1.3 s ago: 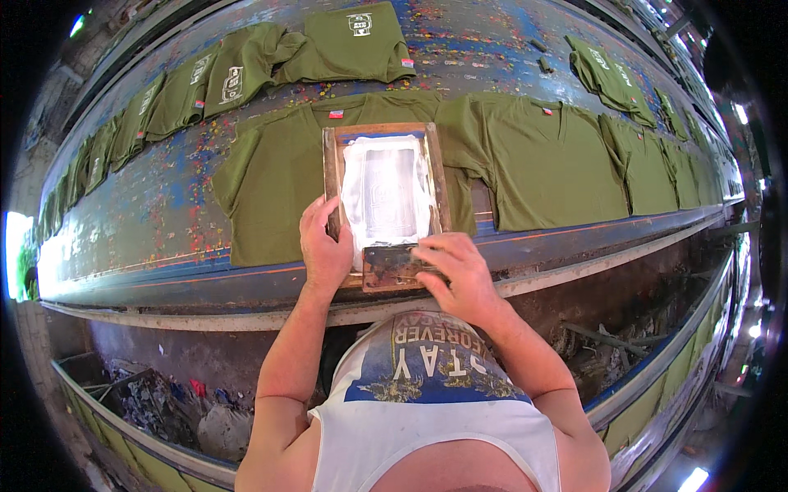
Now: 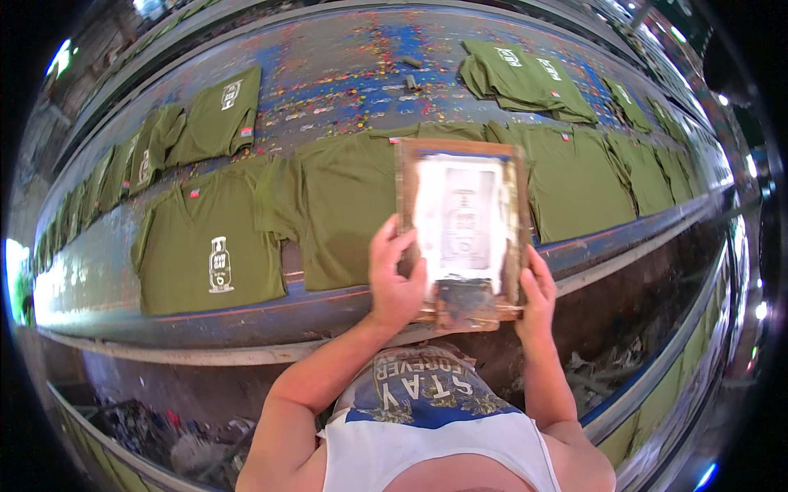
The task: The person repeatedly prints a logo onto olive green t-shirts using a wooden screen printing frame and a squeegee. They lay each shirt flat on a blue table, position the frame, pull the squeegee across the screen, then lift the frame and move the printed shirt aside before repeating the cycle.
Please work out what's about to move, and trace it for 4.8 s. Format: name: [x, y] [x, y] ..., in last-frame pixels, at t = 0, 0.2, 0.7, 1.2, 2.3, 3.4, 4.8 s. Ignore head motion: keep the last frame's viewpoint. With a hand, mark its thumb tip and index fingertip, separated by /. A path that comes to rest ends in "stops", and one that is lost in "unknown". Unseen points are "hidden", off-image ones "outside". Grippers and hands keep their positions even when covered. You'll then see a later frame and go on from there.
wooden screen printing frame: [462, 229] [500, 229] [466, 222] [465, 217] [469, 216] [472, 213] [465, 216]
small wooden squeegee: [465, 304] [500, 303] [474, 293] [469, 290] [463, 290] [465, 280] [449, 189]
left hand: [410, 260]/[407, 236] [457, 260]/[460, 236] [427, 258]/[428, 241] [422, 255]/[423, 241] [416, 254]/[416, 245] [416, 253]/[414, 244] [412, 244]/[393, 221]
right hand: [516, 270]/[517, 245] [551, 270]/[548, 249] [517, 255]/[516, 235] [505, 254]/[510, 230] [500, 258]/[507, 230] [490, 298]/[478, 275] [476, 193]/[456, 182]

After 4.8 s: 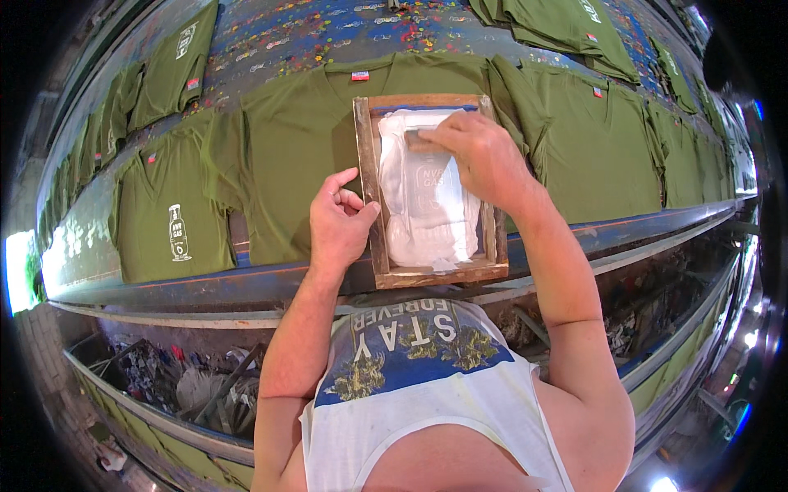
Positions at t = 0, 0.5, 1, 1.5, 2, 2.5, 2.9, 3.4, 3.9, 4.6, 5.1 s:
wooden screen printing frame: [430, 191] [431, 188] [427, 184] [408, 194] stops
small wooden squeegee: [426, 140] [427, 253] [432, 261] stops
olive green t-shirt with white logo: [170, 207] [170, 207] [170, 207] [170, 207] [168, 209] [153, 201] [149, 206] [101, 228] [166, 100] [249, 19] [211, 29]
left hand: [376, 205]/[356, 174] [370, 198]/[349, 170] [377, 191]/[358, 167] [227, 243]/[220, 226] [178, 275]/[167, 263] [143, 231]/[140, 207] [104, 192]/[99, 165] unknown
right hand: [458, 151]/[431, 135] [444, 276]/[427, 259] [429, 298]/[422, 300] [277, 318]/[253, 318] [256, 261]/[250, 252] [219, 269]/[206, 260] [171, 269]/[170, 250] [102, 266]/[91, 272] unknown

